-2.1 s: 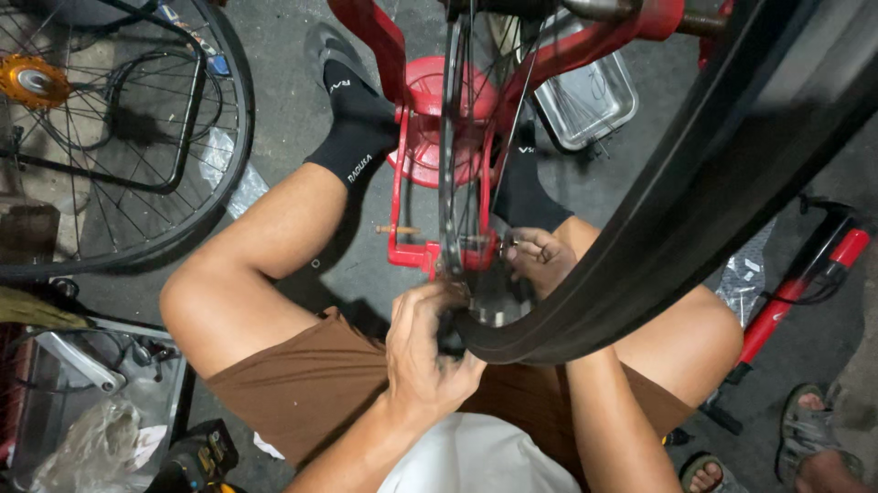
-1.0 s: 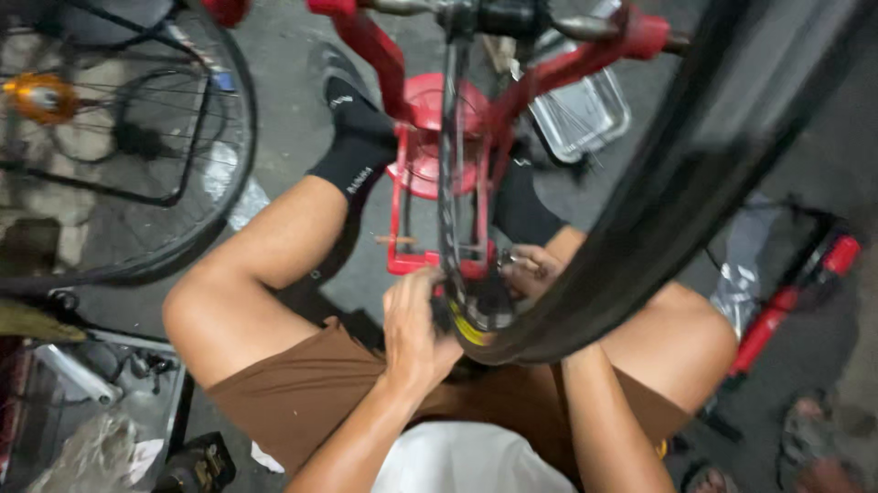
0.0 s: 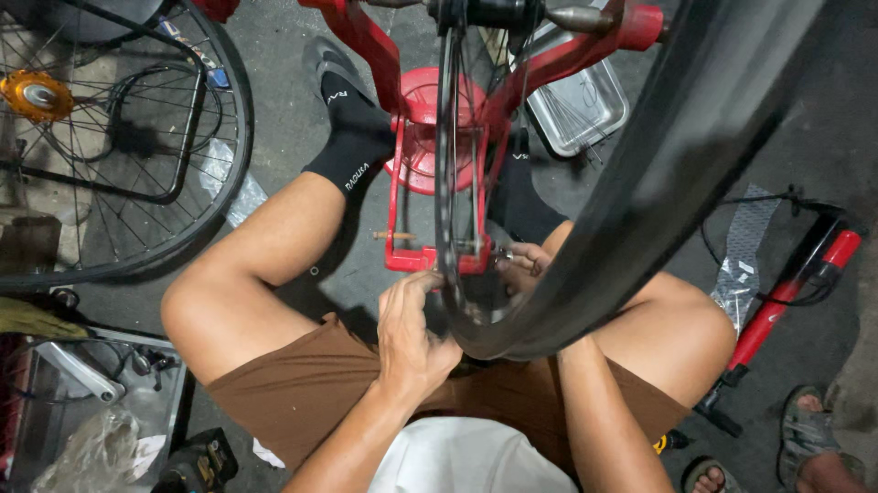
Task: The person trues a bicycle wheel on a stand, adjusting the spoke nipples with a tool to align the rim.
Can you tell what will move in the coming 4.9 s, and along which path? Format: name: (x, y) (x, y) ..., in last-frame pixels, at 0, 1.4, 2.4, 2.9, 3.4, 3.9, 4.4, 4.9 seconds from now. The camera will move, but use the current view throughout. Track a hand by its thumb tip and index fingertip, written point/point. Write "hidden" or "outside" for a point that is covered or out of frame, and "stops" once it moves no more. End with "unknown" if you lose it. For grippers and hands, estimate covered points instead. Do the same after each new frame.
black bicycle wheel with black hub: (562, 137) (505, 56) (457, 39) (394, 25) (464, 47) (459, 20) (411, 20) (397, 22)
small round metal spoke wrench: (519, 260) hidden hidden hidden (582, 286) stops
left hand: (460, 315)/(438, 280) (458, 366)/(411, 308) (463, 230)/(459, 209) (455, 174)/(434, 146) (456, 188)/(461, 161) (455, 165)/(466, 150) (452, 143)/(455, 138) (445, 153)/(436, 125)
right hand: (504, 266)/(507, 250) (732, 325)/(731, 303) (566, 167)/(577, 136) (469, 119)/(469, 83) (472, 162)/(452, 115) (486, 151)/(467, 113) (475, 159)/(479, 109) (494, 146)/(478, 125)

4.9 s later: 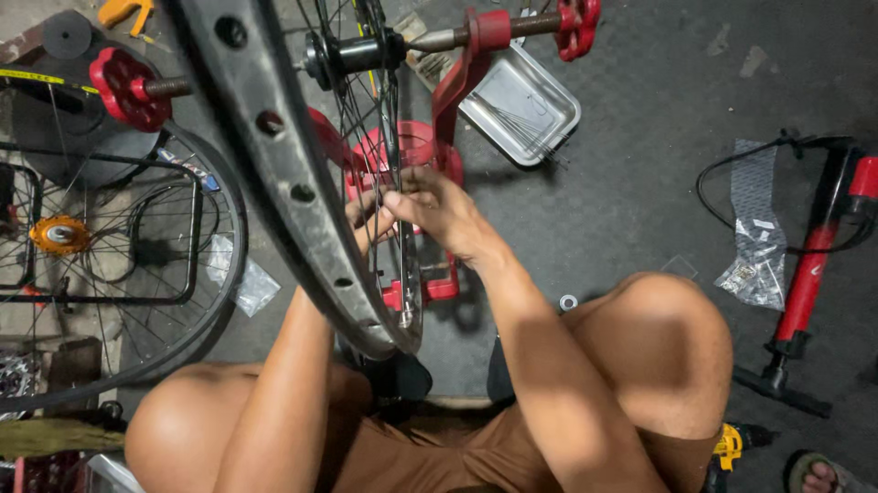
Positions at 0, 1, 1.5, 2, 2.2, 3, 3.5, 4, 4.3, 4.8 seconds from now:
left hand: (386, 210)/(387, 191) (377, 197)/(383, 185) (392, 203)/(396, 192) (358, 202)/(370, 196) (365, 196)/(393, 188) (363, 195)/(383, 195) (389, 200)/(395, 187) (374, 208)/(380, 207) (391, 202)/(405, 194) (367, 196)/(380, 183)
right hand: (407, 194)/(404, 182) (403, 193)/(412, 189) (401, 188)/(384, 195) (411, 171)/(405, 191) (406, 174)/(391, 196) (415, 170)/(396, 191) (402, 185)/(394, 203) (408, 178)/(392, 201) (402, 187)/(391, 199) (420, 168)/(403, 193)

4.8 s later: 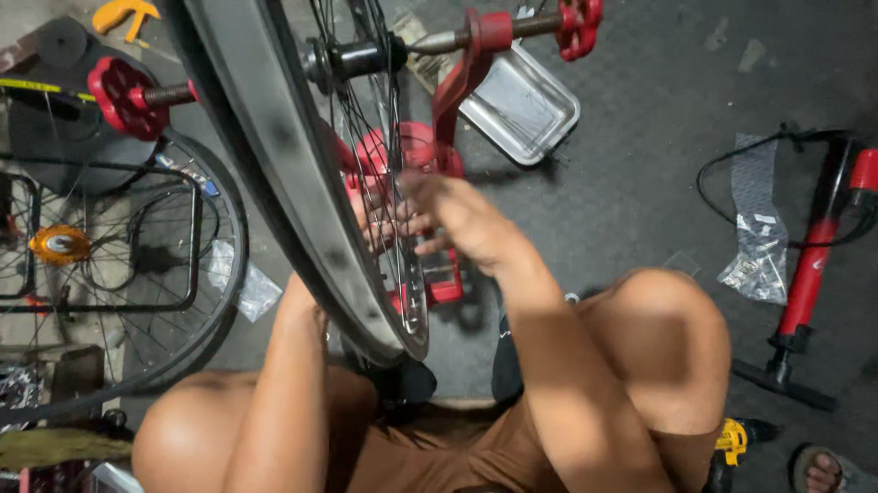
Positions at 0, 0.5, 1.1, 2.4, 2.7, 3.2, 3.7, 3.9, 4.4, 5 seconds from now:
black bicycle wheel with black hub: (316, 130) (319, 135) (320, 130) (336, 127) (322, 181) (150, 187) (107, 155) (108, 111) (136, 107) (172, 103)
red truing stand knob with threaded spindle: (578, 23) (578, 23) (578, 23) (578, 23) (578, 23) (552, 31) (550, 36) (558, 44) (567, 55) (568, 59)
left hand: (361, 208)/(374, 195) (361, 212)/(367, 204) (383, 203)/(393, 205) (301, 275)/(307, 207) (314, 420)/(324, 257) (349, 377)/(145, 268) (289, 359)/(138, 271) (316, 372)/(208, 267) (337, 373)/(218, 253) (344, 364)/(247, 245)
right hand: (413, 179)/(397, 203) (403, 191)/(404, 189) (401, 190)/(391, 203) (445, 157)/(438, 135) (430, 363)/(388, 252) outside outside outside/(545, 40) outside/(553, 37) outside/(557, 53)

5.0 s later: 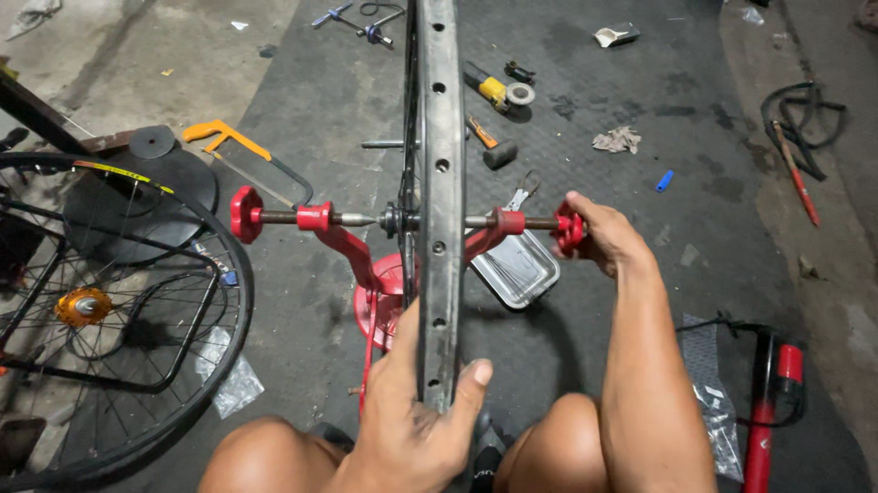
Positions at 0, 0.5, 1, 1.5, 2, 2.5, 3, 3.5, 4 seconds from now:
black bicycle wheel with black hub: (434, 212) (426, 213) (419, 217) (423, 217) (429, 226) (424, 230) (414, 223) (423, 232) (423, 239)
red truing stand knob with threaded spindle: (568, 227) (562, 225) (561, 231) (563, 217) (568, 215) (571, 215) (568, 203) (571, 213) (578, 212)
left hand: (480, 363)/(440, 286) (472, 365)/(431, 302) (471, 369)/(429, 307) (472, 358)/(429, 296) (474, 357)/(434, 292) (469, 358)/(424, 293) (460, 351)/(409, 290) (462, 352)/(420, 285) (465, 353)/(418, 288)
right hand: (574, 193)/(560, 223) (570, 206)/(558, 214) (571, 205)/(559, 207) (572, 203)/(562, 202) (607, 192)/(591, 182) (595, 178)/(572, 198) (584, 185)/(566, 190) (617, 193)/(612, 173) (609, 174)/(583, 191)

